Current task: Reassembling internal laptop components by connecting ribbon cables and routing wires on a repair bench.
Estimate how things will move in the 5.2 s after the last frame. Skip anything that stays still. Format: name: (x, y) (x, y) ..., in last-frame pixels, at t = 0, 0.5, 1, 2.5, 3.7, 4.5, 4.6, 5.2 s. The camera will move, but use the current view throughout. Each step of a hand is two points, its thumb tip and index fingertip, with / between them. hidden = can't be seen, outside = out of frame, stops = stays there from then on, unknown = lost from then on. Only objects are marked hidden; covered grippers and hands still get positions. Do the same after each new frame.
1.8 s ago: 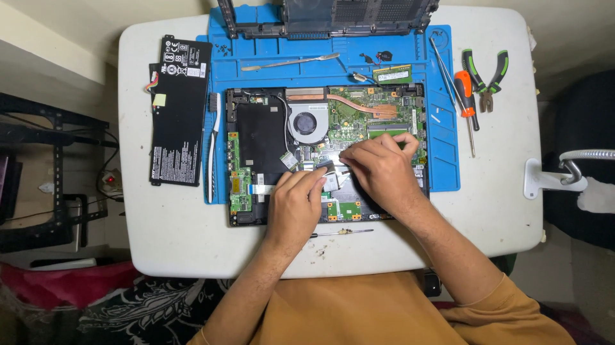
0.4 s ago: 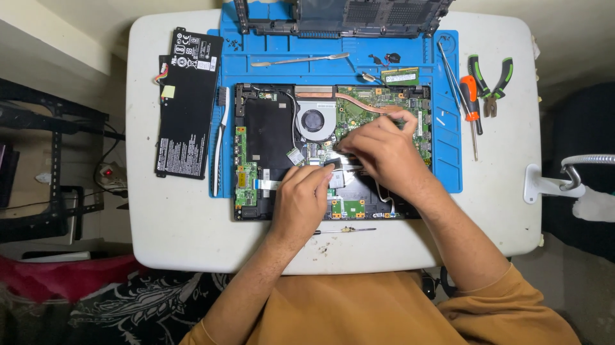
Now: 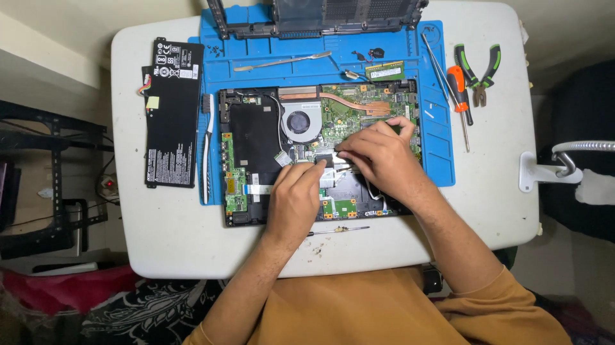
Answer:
wide silver-gray ribbon cable: (328, 170) (327, 169) (327, 169) (329, 170) (326, 169) (328, 176) (328, 177) (340, 177)
left hand: (315, 173)/(325, 162) (317, 170)/(324, 159) (317, 170)/(324, 160) (315, 183)/(325, 168) (328, 183)/(324, 166) (329, 182)/(321, 173) (329, 182)/(322, 170) (340, 182)/(336, 169)
right hand: (339, 151)/(340, 149) (340, 153)/(340, 150) (339, 152)/(340, 151) (325, 153)/(328, 140) (334, 155)/(334, 155) (321, 156)/(321, 153) (324, 154)/(322, 150) (349, 174)/(350, 167)

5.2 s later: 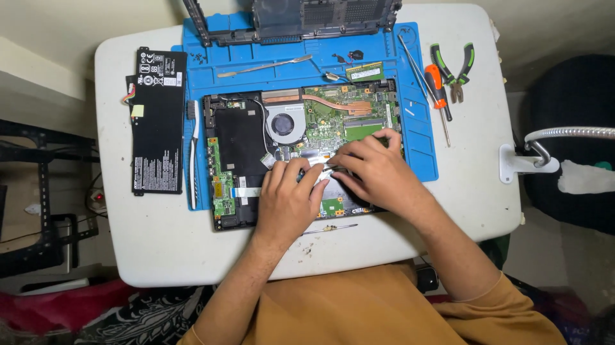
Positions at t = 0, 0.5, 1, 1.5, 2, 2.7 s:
left hand: (325, 179)/(321, 168) (320, 177)/(316, 165) (323, 165)/(323, 157) (324, 160)/(318, 147) (319, 162)/(321, 153) (327, 156)/(325, 143)

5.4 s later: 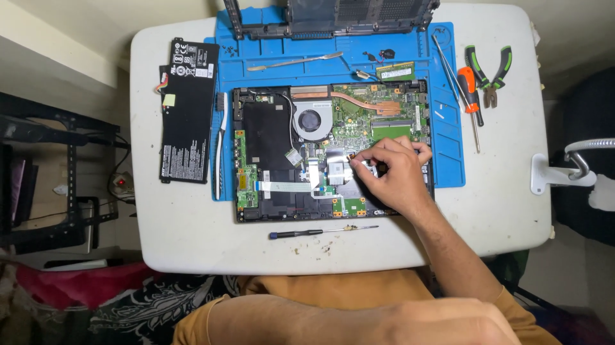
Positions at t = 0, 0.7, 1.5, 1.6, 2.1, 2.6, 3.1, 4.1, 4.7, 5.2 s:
wide silver-gray ribbon cable: (336, 168) (352, 176) stops
left hand: outside/(555, 344) (351, 166)/(352, 159) (352, 159)/(350, 157) (351, 160)/(350, 156) (356, 160)/(349, 155) (358, 161)/(353, 158) (346, 175)/(357, 162) stops

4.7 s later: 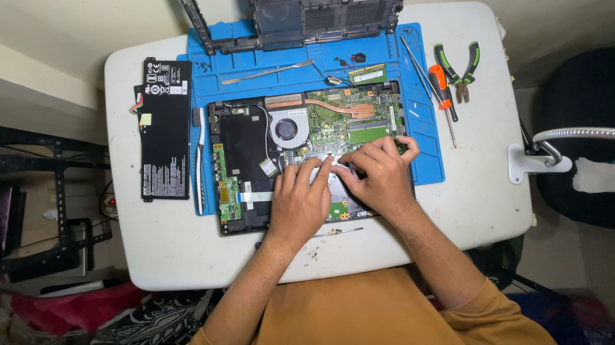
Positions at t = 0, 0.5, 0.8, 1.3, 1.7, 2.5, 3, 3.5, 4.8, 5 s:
wide silver-gray ribbon cable: (333, 179) (334, 178) (333, 177) (330, 178) (330, 177) (328, 176) (326, 176) (327, 177) (321, 177) (327, 175)
left hand: (322, 182)/(330, 161) (324, 182)/(330, 161) (321, 180)/(328, 159) (318, 178)/(328, 163) (318, 177)/(327, 162) (314, 173)/(323, 161) (326, 158)/(328, 149) (324, 159)/(328, 156) (313, 163)/(325, 156) (315, 164)/(327, 158)
right hand: (338, 165)/(343, 163) (337, 166)/(342, 161) (337, 168)/(343, 162) (337, 169)/(344, 161) (335, 169)/(343, 161) (335, 167)/(343, 155) (334, 168)/(345, 155) (334, 167)/(347, 155) (335, 171)/(350, 155) (342, 168)/(354, 153)

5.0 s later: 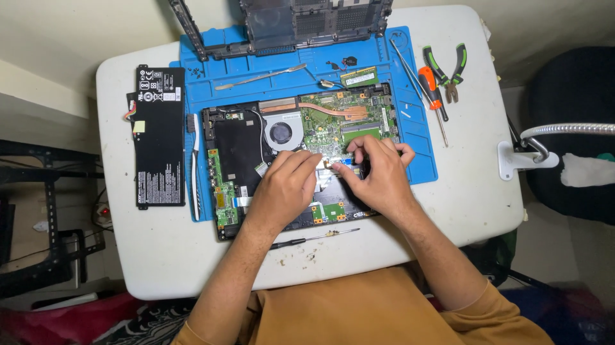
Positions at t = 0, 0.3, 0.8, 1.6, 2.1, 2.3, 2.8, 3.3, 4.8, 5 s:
narrow white ribbon cable with blue tip: (349, 164) (349, 164) (365, 173) (363, 179) (345, 187) (337, 184) (355, 176) (369, 172) (371, 179) (370, 180)
left hand: (310, 166)/(322, 160) (326, 167)/(332, 159) (346, 166)/(351, 156) (345, 179)/(349, 176) (348, 172)/(347, 167) (348, 176)/(349, 164) (346, 172)/(340, 165) (348, 171)/(339, 168) (342, 176)/(351, 169) (342, 178)/(349, 170)
right hand: (338, 169)/(349, 154) (355, 176)/(357, 160) (357, 183)/(361, 165) (353, 162)/(354, 152) (355, 162)/(355, 150) (357, 163)/(355, 154) (359, 165)/(358, 159) (357, 171)/(357, 165) (357, 168)/(355, 170) (356, 168)/(354, 170)

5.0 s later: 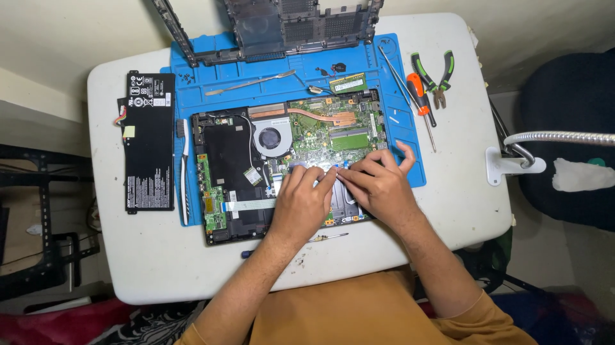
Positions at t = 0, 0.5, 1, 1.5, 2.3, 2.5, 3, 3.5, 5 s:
left hand: (328, 183)/(335, 175) (327, 183)/(334, 173) (325, 176)/(331, 170) (330, 175)/(331, 168) (326, 175)/(331, 173) (324, 177)/(328, 176) (338, 170)/(340, 161) (341, 179)/(341, 176) (334, 163)/(331, 163)
right hand: (341, 173)/(339, 175) (342, 171)/(342, 173) (342, 167)/(342, 170) (342, 167)/(343, 166) (342, 167)/(346, 168) (343, 168)/(345, 168) (359, 162)/(357, 151) (355, 161)/(356, 154) (347, 181)/(346, 174)

